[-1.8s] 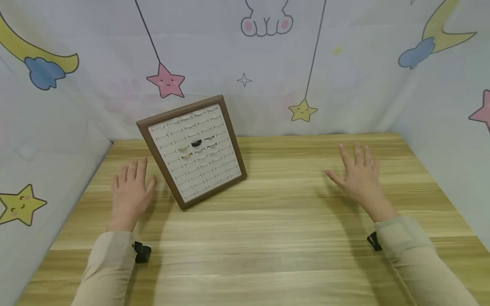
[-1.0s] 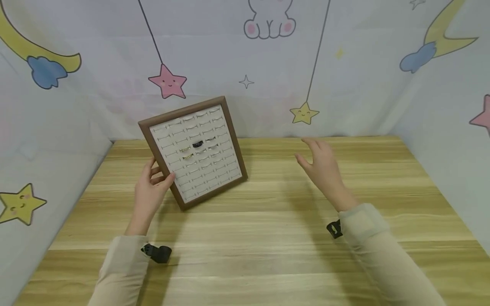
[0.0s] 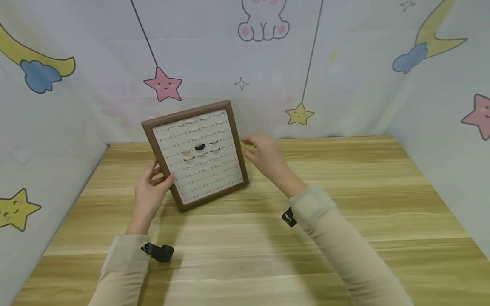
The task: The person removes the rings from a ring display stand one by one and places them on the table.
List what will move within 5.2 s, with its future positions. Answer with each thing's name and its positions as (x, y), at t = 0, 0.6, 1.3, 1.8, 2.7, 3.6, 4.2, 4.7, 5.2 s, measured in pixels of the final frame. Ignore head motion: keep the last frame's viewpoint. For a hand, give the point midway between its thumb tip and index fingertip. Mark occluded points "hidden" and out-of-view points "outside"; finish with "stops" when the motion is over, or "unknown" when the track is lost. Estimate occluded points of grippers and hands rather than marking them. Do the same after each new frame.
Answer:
wood-framed ring display stand: (197, 155) (210, 156) (227, 158) stops
thin bronze ring: (214, 143) (214, 143) (243, 148) (246, 149) (296, 141) (319, 162) (330, 172) stops
left hand: (163, 164) (174, 164) (191, 164) stops
right hand: (239, 145) (230, 147) (238, 149) (242, 150) (289, 135) (327, 166) (327, 169) (316, 147) (270, 139)

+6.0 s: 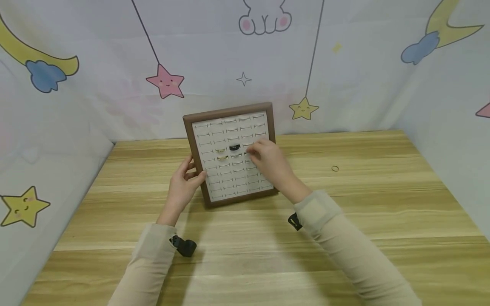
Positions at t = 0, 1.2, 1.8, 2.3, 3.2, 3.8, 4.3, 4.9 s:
thin silver ring: (248, 152) (249, 153) (286, 138) (323, 141) (345, 170) stops
right hand: (244, 154) (246, 154) (281, 131) (318, 136) (340, 167) (341, 168) (329, 143) (254, 136)

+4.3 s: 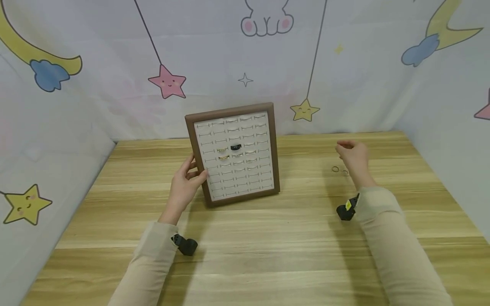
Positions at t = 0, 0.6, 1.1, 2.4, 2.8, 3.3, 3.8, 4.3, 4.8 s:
thick black ring: (236, 147) (236, 147) (235, 148) (236, 148) (236, 148) (255, 148) (305, 140) (343, 158) (356, 170)
right hand: (330, 144) (255, 136) (233, 149) (235, 149) (236, 149) (251, 145) (300, 138) (338, 154) (350, 166)

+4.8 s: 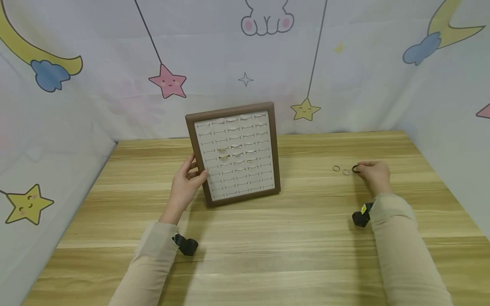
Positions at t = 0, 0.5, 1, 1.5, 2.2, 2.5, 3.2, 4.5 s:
delicate pale silver ring: (237, 155) (237, 155) (237, 155) (237, 155) (236, 155) (235, 154) (235, 155) (246, 147)
right hand: (351, 165) (352, 165) (330, 143) (270, 132) (232, 157) (231, 157) (233, 158) (245, 145)

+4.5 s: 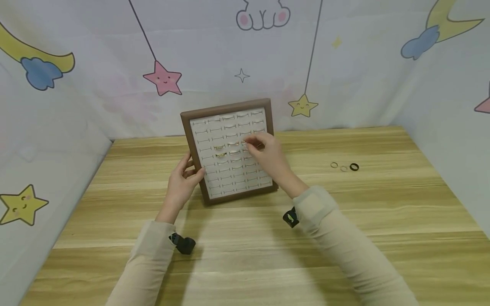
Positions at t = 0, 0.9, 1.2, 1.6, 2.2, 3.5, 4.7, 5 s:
delicate pale silver ring: (243, 144) (333, 132) (352, 146) (364, 162) (363, 168) hidden (363, 169) (363, 169)
right hand: (242, 143) (329, 130) (347, 143) (357, 159) (359, 165) (337, 128) (231, 141) (223, 147)

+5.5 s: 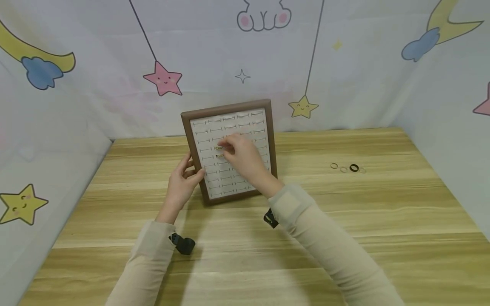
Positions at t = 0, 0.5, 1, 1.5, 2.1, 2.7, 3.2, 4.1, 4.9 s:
ornate pale gold ring: (219, 148) (217, 149) (220, 152) (242, 145) (289, 131) (343, 144) (365, 162) (369, 168) hidden
right hand: (217, 149) (215, 151) (218, 152) (239, 141) (285, 129) (336, 141) (358, 158) (365, 164) (351, 144)

